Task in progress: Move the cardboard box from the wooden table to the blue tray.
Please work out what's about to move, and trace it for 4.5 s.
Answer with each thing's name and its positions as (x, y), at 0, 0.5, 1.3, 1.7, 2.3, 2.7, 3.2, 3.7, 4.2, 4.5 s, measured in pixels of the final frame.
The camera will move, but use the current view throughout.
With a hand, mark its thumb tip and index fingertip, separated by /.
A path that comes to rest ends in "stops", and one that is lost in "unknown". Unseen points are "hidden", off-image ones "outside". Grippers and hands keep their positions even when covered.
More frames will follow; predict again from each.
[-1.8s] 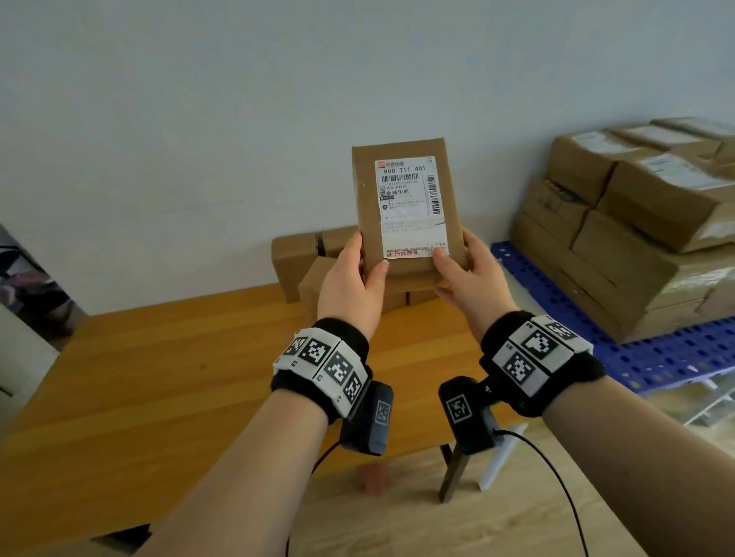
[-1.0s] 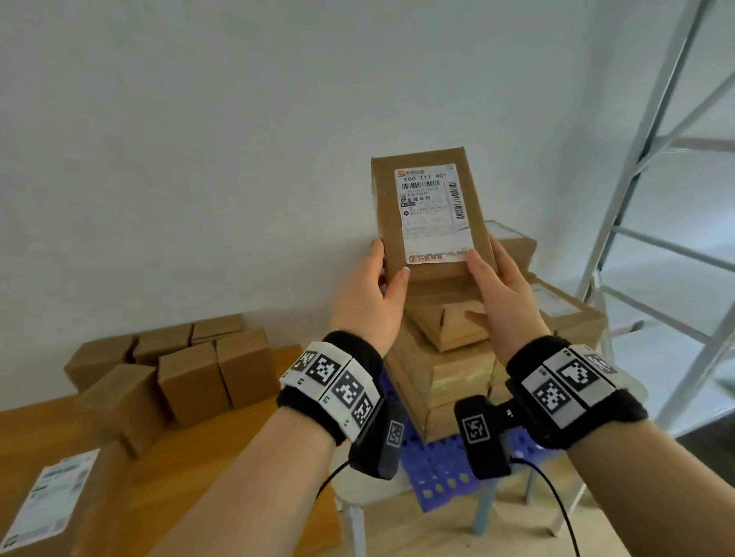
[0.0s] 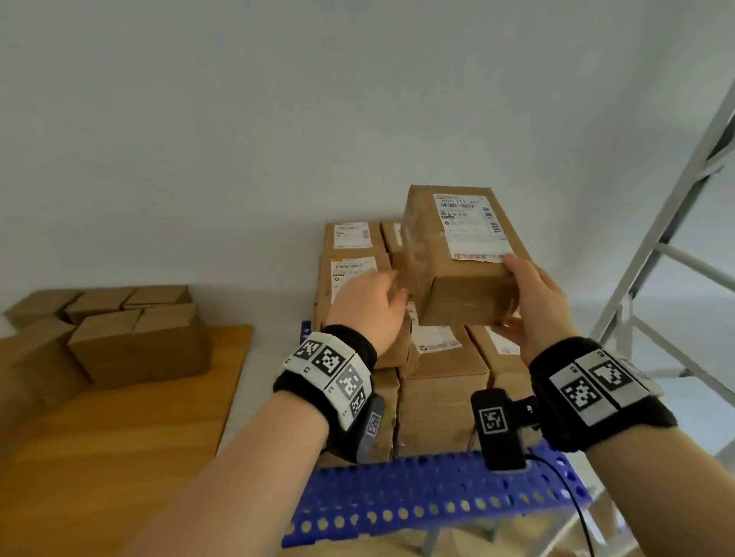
cardboard box with red-printed label: (462, 253) (447, 304) (444, 305) (444, 304) (446, 306) (448, 300) stops
left hand: (403, 285)/(398, 268) (393, 315)/(387, 307) (395, 312)/(388, 309) (393, 314)/(386, 309) (397, 305)/(392, 300) (354, 309)/(358, 296) (44, 402)/(78, 382) outside outside outside
right hand: (502, 256)/(507, 259) (486, 292)/(482, 298) (478, 292)/(486, 302) (479, 290)/(488, 300) (474, 275)/(497, 268) (413, 306)/(408, 289) (146, 375)/(137, 363) outside outside outside

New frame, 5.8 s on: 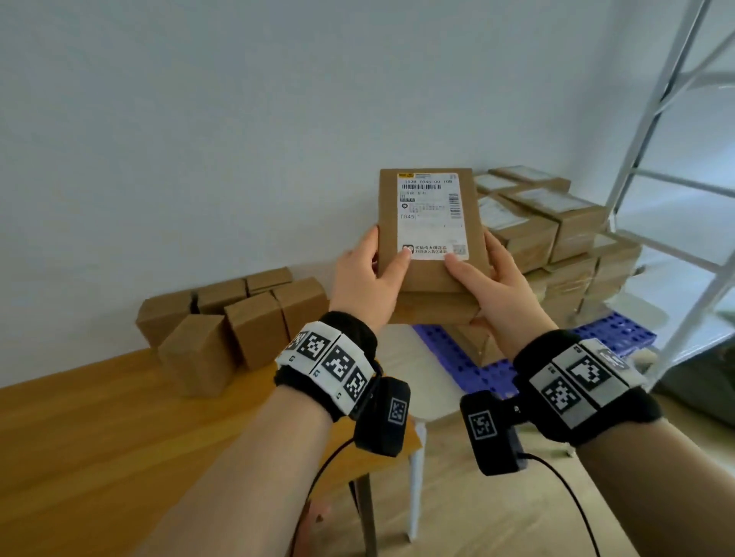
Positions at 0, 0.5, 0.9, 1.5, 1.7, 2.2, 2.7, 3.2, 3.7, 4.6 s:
cardboard box with yellow-marked label: (432, 241) (580, 168) (611, 134) (647, 163) (639, 189) (603, 206) (599, 210) (599, 210) (610, 206) (638, 193)
left hand: (409, 246)/(395, 225) (572, 168)/(548, 152) (599, 135)/(579, 121) (624, 165)/(602, 161) (609, 186)/(588, 189) (596, 204)/(577, 202) (596, 205)/(577, 202) (595, 204)/(578, 206) (595, 205)/(578, 206) (600, 189)/(588, 177)
right hand: (446, 255)/(475, 227) (611, 171)/(606, 165) (643, 129)/(638, 134) (685, 150)/(674, 158) (669, 174)/(659, 184) (631, 186)/(615, 198) (626, 193)/(613, 206) (627, 190)/(612, 206) (622, 191)/(614, 186) (625, 180)/(612, 170)

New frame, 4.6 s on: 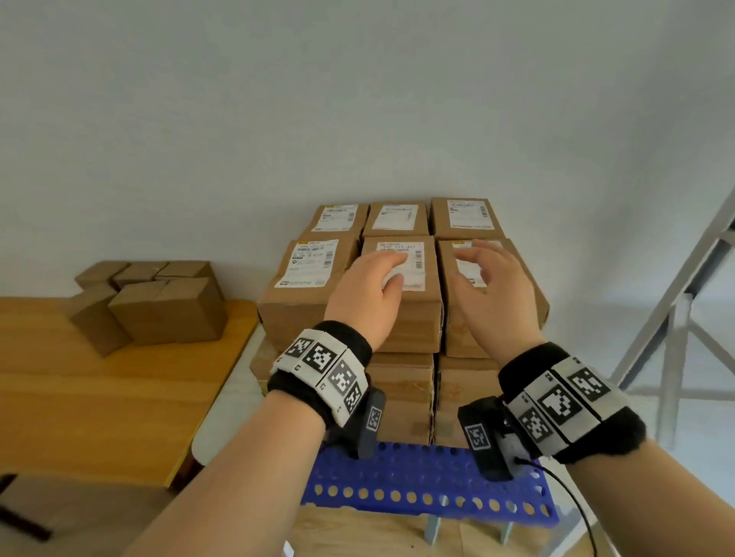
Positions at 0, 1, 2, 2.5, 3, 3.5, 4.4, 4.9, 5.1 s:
cardboard box with blue-marked label: (97, 319) (97, 319) (97, 319) (101, 318) (54, 313) (38, 284) (231, 190) (333, 183) (340, 198)
left hand: (400, 271)/(407, 247) outside (28, 295)/(33, 288) (64, 306)/(65, 306) outside outside (131, 182)/(149, 160) (284, 167)/(292, 162) (296, 180)/(303, 169)
right hand: (454, 267)/(453, 244) outside (79, 279)/(87, 275) (79, 292)/(95, 285) (35, 291)/(60, 274) (1, 281)/(42, 265) (190, 182)/(205, 185) (330, 168)/(329, 172) (337, 181)/(340, 186)

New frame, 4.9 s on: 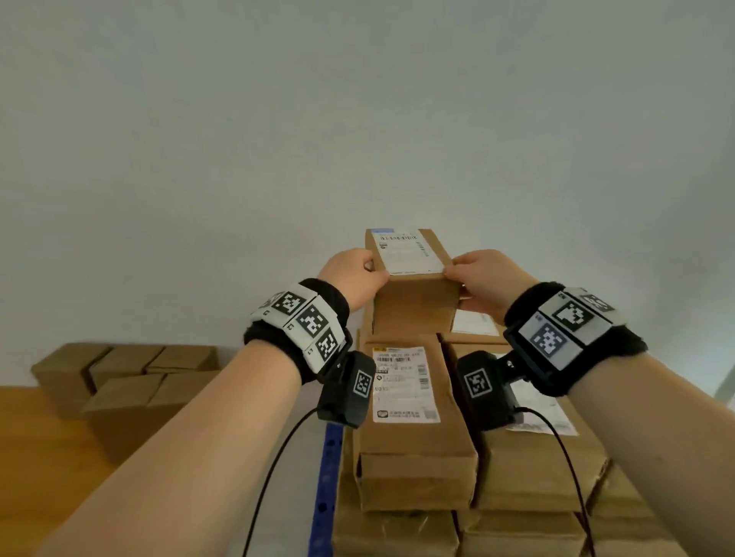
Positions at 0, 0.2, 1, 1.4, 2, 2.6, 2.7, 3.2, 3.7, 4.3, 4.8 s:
cardboard box with blue-marked label: (411, 279) (409, 291) (408, 300) stops
left hand: (389, 269)/(388, 260) (387, 280)/(388, 265) (386, 289)/(386, 277) (388, 290)/(387, 275) (390, 290)/(388, 278) (389, 285)/(382, 264) (382, 286)/(372, 262) (203, 335)/(211, 306) outside (82, 394)/(84, 386) (112, 394)/(109, 386)
right hand: (443, 273)/(439, 277) (437, 284)/(436, 288) (433, 295)/(435, 288) (434, 294)/(437, 285) (437, 295)/(439, 286) (435, 280)/(444, 263) (425, 274)/(431, 254) (225, 297)/(231, 270) (5, 407)/(18, 383) (116, 397)/(137, 379) (117, 408)/(130, 389)

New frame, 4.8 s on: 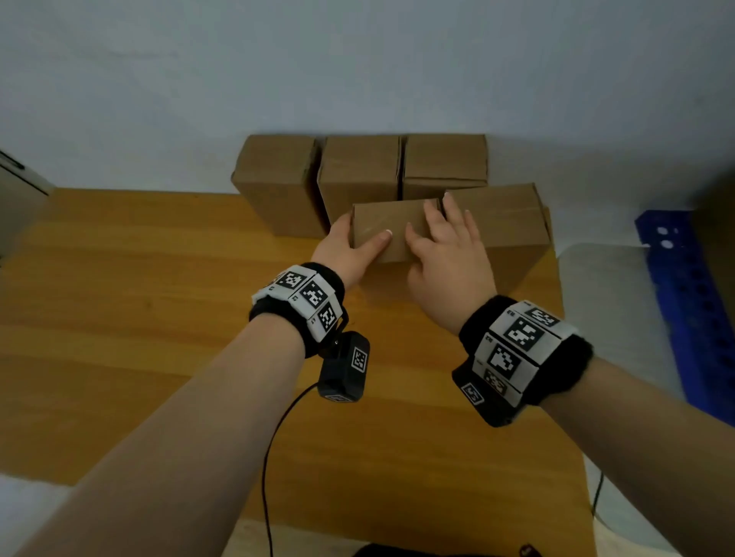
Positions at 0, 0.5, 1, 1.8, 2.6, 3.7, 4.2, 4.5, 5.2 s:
cardboard box with orange-marked label: (393, 243) (387, 336) outside hidden hidden outside outside outside outside
left hand: (389, 229)/(358, 211) (376, 352)/(344, 299) outside/(333, 502) unknown
right hand: (413, 254)/(406, 220) (414, 353)/(455, 288) outside unknown

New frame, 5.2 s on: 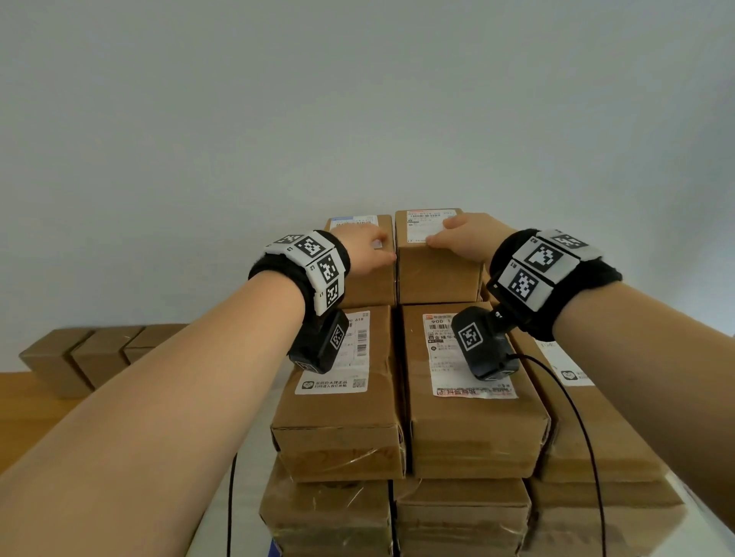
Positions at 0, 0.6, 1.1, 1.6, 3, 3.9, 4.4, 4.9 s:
cardboard box with orange-marked label: (436, 255) (420, 258) (420, 258) (420, 258) (420, 258) (420, 258) (420, 258) hidden
cardboard box with barcode label: (149, 377) (149, 377) (149, 377) (149, 377) (168, 387) (120, 391) (43, 345) (265, 245)
left hand: (394, 252)/(383, 235) (310, 212)/(319, 198) (43, 318)/(80, 295) outside (135, 367)/(146, 362) (55, 371)/(64, 368) outside (179, 291)/(140, 261)
right hand: (427, 234)/(446, 226) (375, 215)/(361, 207) (153, 302)/(133, 305) (37, 393)/(12, 399) (157, 367)/(190, 366) (137, 352)/(165, 357) (47, 335)/(124, 320) (290, 269)/(356, 230)

